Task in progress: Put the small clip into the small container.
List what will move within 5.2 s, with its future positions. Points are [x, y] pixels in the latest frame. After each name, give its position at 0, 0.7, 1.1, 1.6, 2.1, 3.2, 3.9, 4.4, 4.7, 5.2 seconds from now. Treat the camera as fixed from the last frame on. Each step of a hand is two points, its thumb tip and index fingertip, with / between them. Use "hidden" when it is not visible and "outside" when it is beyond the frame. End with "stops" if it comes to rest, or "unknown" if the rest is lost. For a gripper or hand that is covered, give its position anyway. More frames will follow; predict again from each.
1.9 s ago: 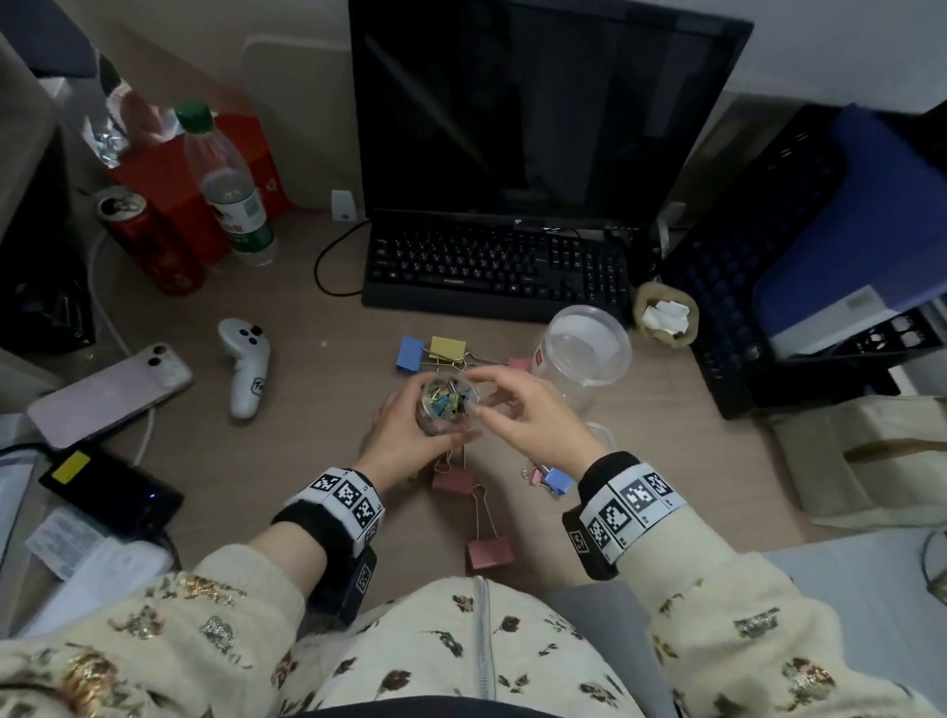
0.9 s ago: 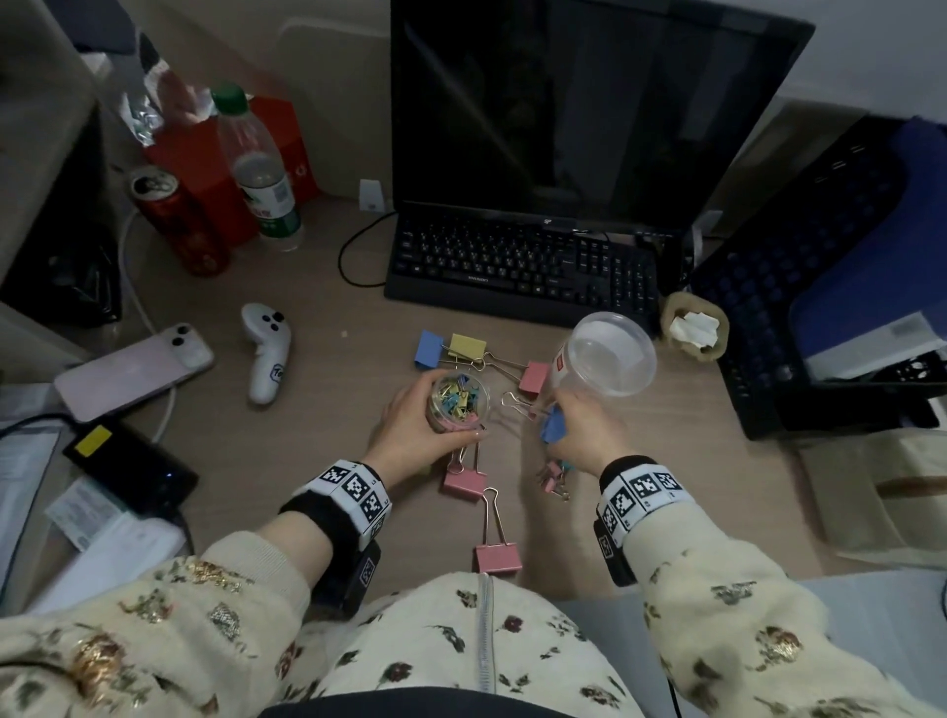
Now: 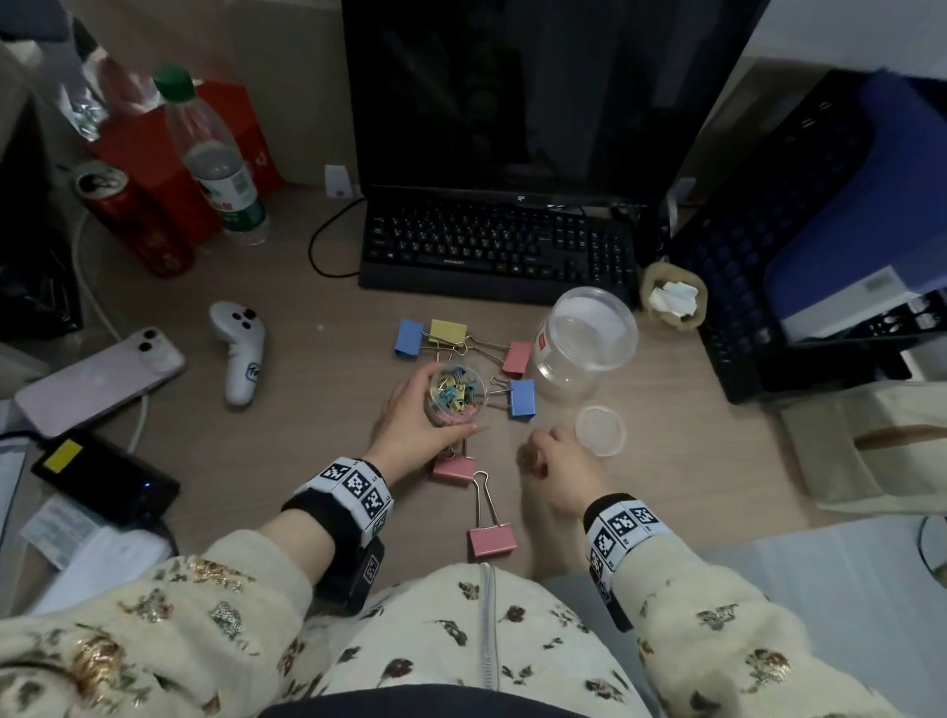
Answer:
small clear container of clips: [456, 394] [477, 400] [468, 395] [468, 397] [473, 400] [387, 374] [394, 355] [453, 368] [453, 359] [443, 341]
small round clear lid: [599, 431] [599, 431] [599, 431] [599, 431] [599, 431] [599, 428] [524, 382] [459, 363] [458, 354] [446, 335]
small pink binder clip: [534, 457] [509, 387] [461, 384] [461, 385] hidden [394, 378] [394, 361] hidden hidden hidden
small teal binder clip: [553, 457] [553, 457] [553, 457] [545, 465] [485, 393] hidden hidden hidden hidden hidden
left hand: [487, 429]/[455, 369] [503, 436]/[475, 376] [494, 431]/[462, 370] [495, 433]/[462, 371] [501, 434]/[474, 379] [425, 395]/[378, 352] [429, 379]/[384, 334] [481, 407]/[463, 340] [472, 392]/[461, 340] [471, 373]/[471, 339]
right hand: [531, 471]/[530, 453] [511, 405]/[507, 393] [562, 435]/[554, 415] [539, 477]/[535, 472] [488, 387]/[483, 370] [557, 437]/[598, 397] [498, 382]/[514, 356] [443, 370]/[453, 338] [454, 370]/[451, 325] [456, 353]/[448, 314]

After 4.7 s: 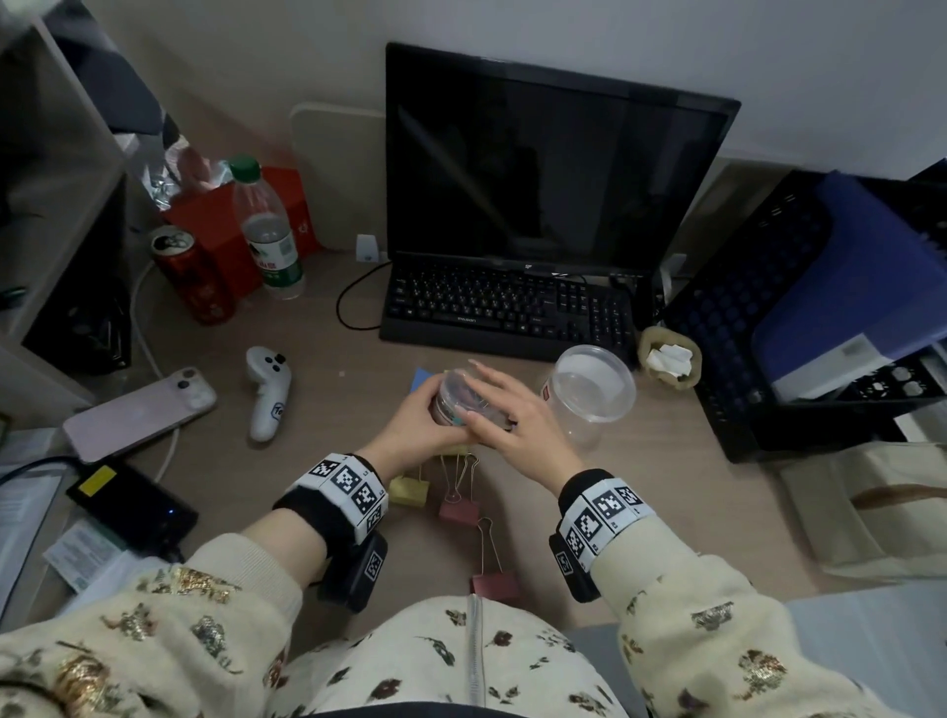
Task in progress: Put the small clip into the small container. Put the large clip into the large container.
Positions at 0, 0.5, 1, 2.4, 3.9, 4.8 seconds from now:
small clear container of clips: [463, 403] [456, 384] [445, 388] [480, 378] [465, 394] [474, 393]
small round clear lid: [469, 395] [460, 375] [449, 370] [494, 370] [466, 390] [474, 389]
large clear plastic container: [586, 395] [586, 395] [586, 395] [586, 395] [586, 395] [565, 395]
large round clear lid: [593, 383] [593, 383] [593, 383] [593, 383] [593, 383] [571, 385]
left hand: [480, 434]/[471, 386] [481, 412]/[481, 383] [468, 403]/[480, 378] [504, 420]/[476, 347] [405, 423]/[410, 414] [409, 428]/[406, 404]
right hand: [464, 411]/[463, 372] [467, 395]/[461, 361] [468, 382]/[451, 353] [467, 381]/[497, 350] [459, 424]/[446, 362] [536, 421]/[566, 352]

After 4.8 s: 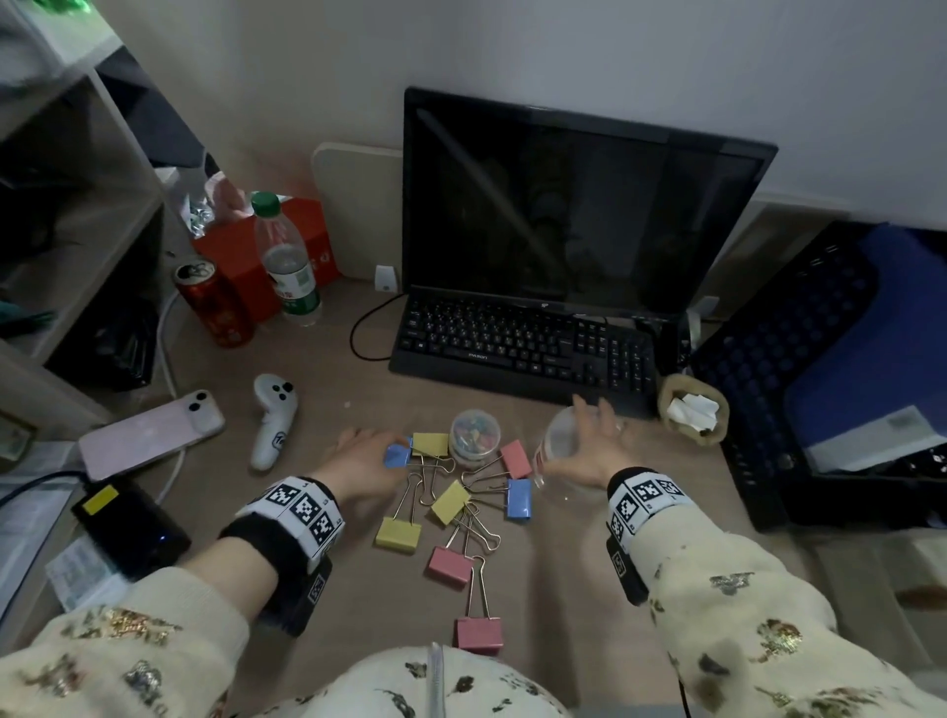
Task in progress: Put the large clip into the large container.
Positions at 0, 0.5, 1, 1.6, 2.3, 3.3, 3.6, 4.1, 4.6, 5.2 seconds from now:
large clear plastic container: [573, 444] [521, 414] [484, 442] [475, 442] [484, 446] [518, 425] [513, 419] [508, 413] [502, 419] [477, 430]
large round clear lid: [579, 435] [535, 397] [492, 424] [483, 424] [491, 432] [588, 413] [597, 464] [585, 473] stops
left hand: [405, 469]/[406, 442] [495, 493]/[469, 378] [503, 512]/[494, 392] [501, 508]/[498, 389] [495, 511]/[492, 387] [525, 487]/[500, 376] [523, 477]/[494, 373] [519, 468]/[485, 365] [514, 476]/[475, 363] [452, 397]/[458, 406]
right hand: [538, 472]/[576, 398] [494, 426]/[546, 349] [452, 447]/[504, 368] [451, 409]/[502, 353] [452, 459]/[502, 376] [597, 412]/[607, 393] [601, 451]/[618, 442] [563, 471]/[620, 450] [560, 378]/[548, 382] [505, 405]/[518, 381]

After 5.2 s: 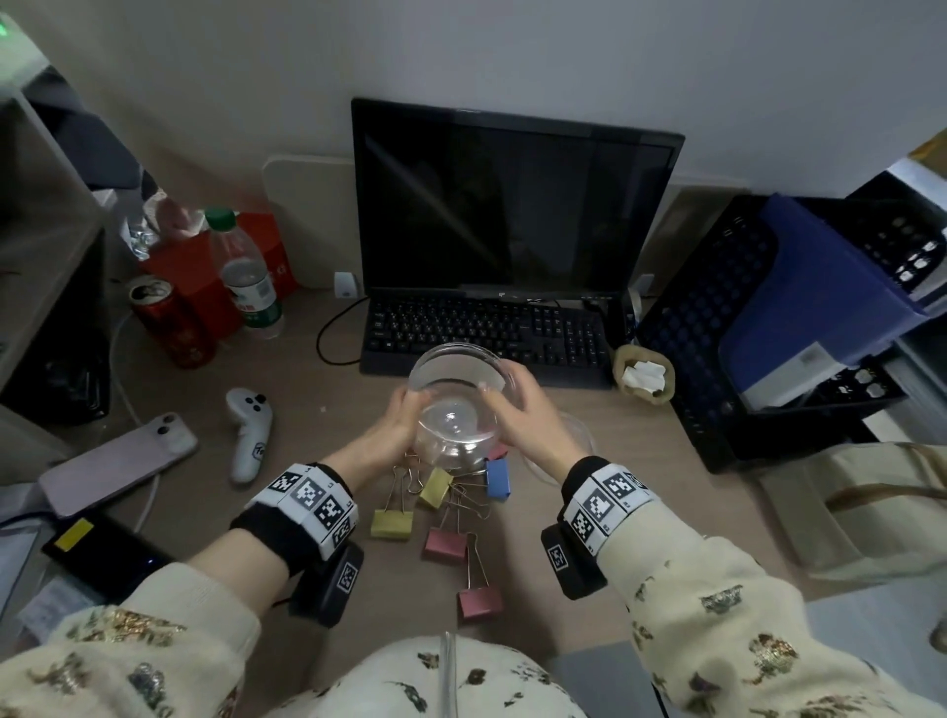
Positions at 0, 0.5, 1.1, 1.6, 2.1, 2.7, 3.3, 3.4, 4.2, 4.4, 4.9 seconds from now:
large clear plastic container: [459, 407] [385, 411] [381, 422] [396, 421] [397, 425] [413, 423] [438, 425] [450, 426] [454, 461] [448, 457] [428, 443]
large blue binder clip: [497, 477] [495, 474] [506, 488] [530, 488] stops
large pink binder clip: [445, 545] [445, 545] [445, 545] [445, 545] [453, 535] [446, 487] [470, 406] [465, 400] [421, 475] [419, 475] [406, 467]
left hand: [434, 377]/[436, 391] [350, 402]/[367, 404] [342, 409]/[358, 412] [359, 405]/[370, 412] [363, 411]/[368, 419] [379, 405]/[380, 413] [415, 408]/[405, 413] [429, 409]/[415, 409] [429, 439]/[444, 444] [425, 434]/[439, 450] [394, 422]/[410, 437]
right hand: [481, 381]/[490, 360] [488, 492]/[490, 474] [501, 504]/[510, 470] [456, 535]/[449, 506] [446, 560]/[442, 525] [450, 470]/[454, 468] [469, 368]/[475, 394] [457, 390]/[465, 390] [429, 466]/[426, 463] [415, 467]/[424, 450] [452, 400]/[444, 380]

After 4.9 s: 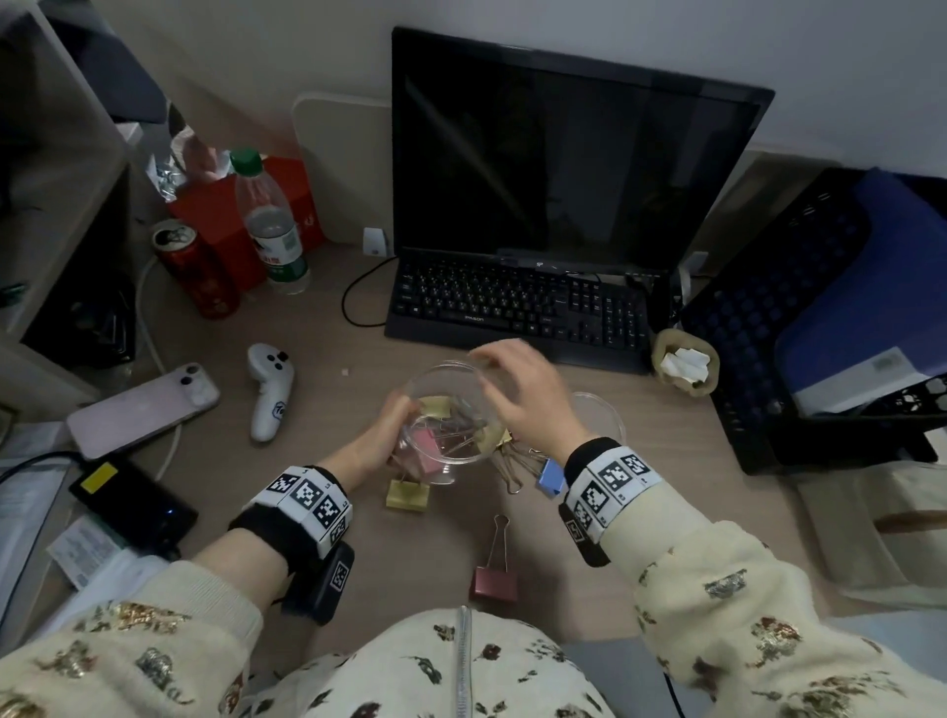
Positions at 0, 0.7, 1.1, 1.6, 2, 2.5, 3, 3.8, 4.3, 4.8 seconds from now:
large clear plastic container: [450, 420] [450, 390] [459, 396] [468, 408] [462, 421] [459, 438] [459, 434] [454, 437] [418, 409] [424, 416]
large pink binder clip: [426, 443] [424, 415] [432, 421] [437, 435] [428, 445] [421, 464] [422, 463] [416, 464] [399, 443] [402, 452]
large pink binder clip: hidden [522, 417] [547, 418] [598, 344] [514, 370] [491, 421] [450, 425] [436, 426] [415, 401] [416, 410]
left hand: [417, 397]/[432, 412] [412, 369]/[433, 398] [426, 369]/[448, 396] [428, 383]/[458, 415] [433, 382]/[448, 412] [435, 399]/[446, 415] [430, 397]/[439, 444] [435, 404]/[433, 442] [374, 391]/[400, 422] [380, 400]/[410, 430]
right hand: [480, 379]/[472, 356] [521, 435]/[520, 408] [549, 441]/[548, 408] [588, 367]/[603, 327] [513, 388]/[520, 350] [515, 431]/[465, 404] [469, 417]/[431, 402] [472, 432]/[444, 435] [511, 482]/[505, 473] [492, 581]/[484, 516]

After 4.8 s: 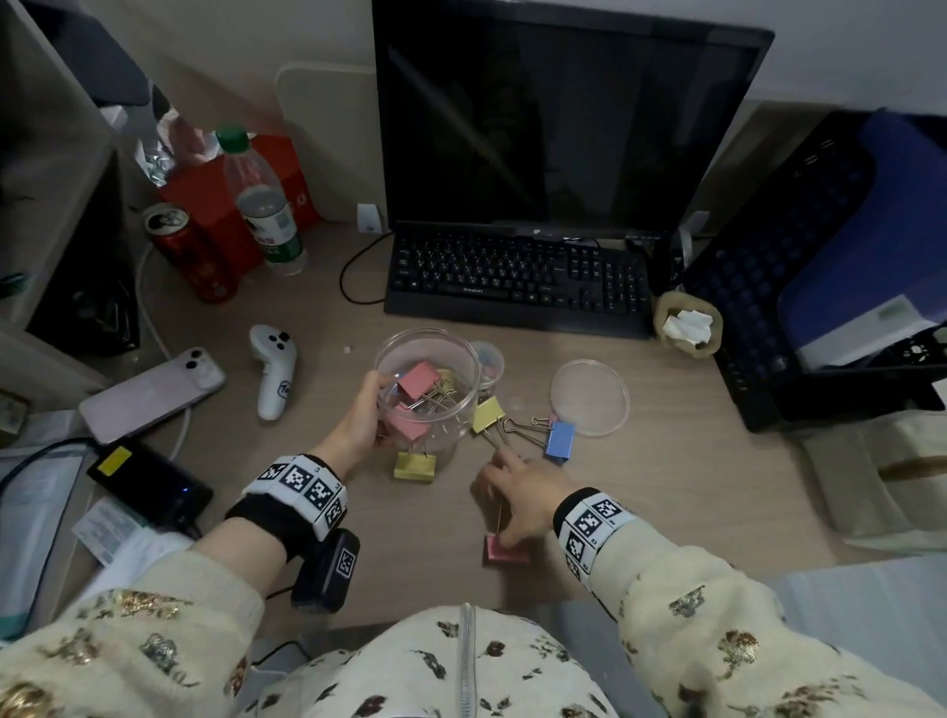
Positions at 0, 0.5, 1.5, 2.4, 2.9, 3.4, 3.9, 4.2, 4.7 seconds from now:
large clear plastic container: [426, 386] [436, 384] [455, 378] [463, 395] [445, 395] [393, 352] [412, 361] [421, 373] [447, 400]
large pink binder clip: [407, 423] [415, 419] [430, 413] [433, 429] [410, 429] [368, 383] [385, 391] [392, 402] [412, 426]
large pink binder clip: [417, 380] [427, 376] [444, 371] [456, 388] [442, 391] [387, 344] [407, 350] [416, 362] [443, 389]
large pink binder clip: [506, 549] [511, 499] [526, 509] [471, 407] [456, 418] [417, 354] [434, 363] [443, 379] [468, 415]
large yellow binder clip: [487, 415] [487, 415] [487, 415] [487, 415] [487, 415] [487, 415] [487, 426] [487, 418] [486, 336]
left hand: [381, 373]/[413, 401] [394, 367]/[419, 401] [420, 356]/[440, 393] [442, 363]/[455, 383] [418, 362]/[431, 386] [351, 336]/[380, 354] [376, 344]/[399, 365] [379, 350]/[405, 379] [423, 361]/[432, 388]
right hand: [501, 543]/[491, 483] [503, 495]/[509, 468] [532, 523]/[520, 506] [465, 427]/[454, 412] [452, 407]/[458, 410] [481, 432]/[470, 385] [506, 433]/[485, 406] [497, 433]/[493, 410] [495, 359]/[489, 308]

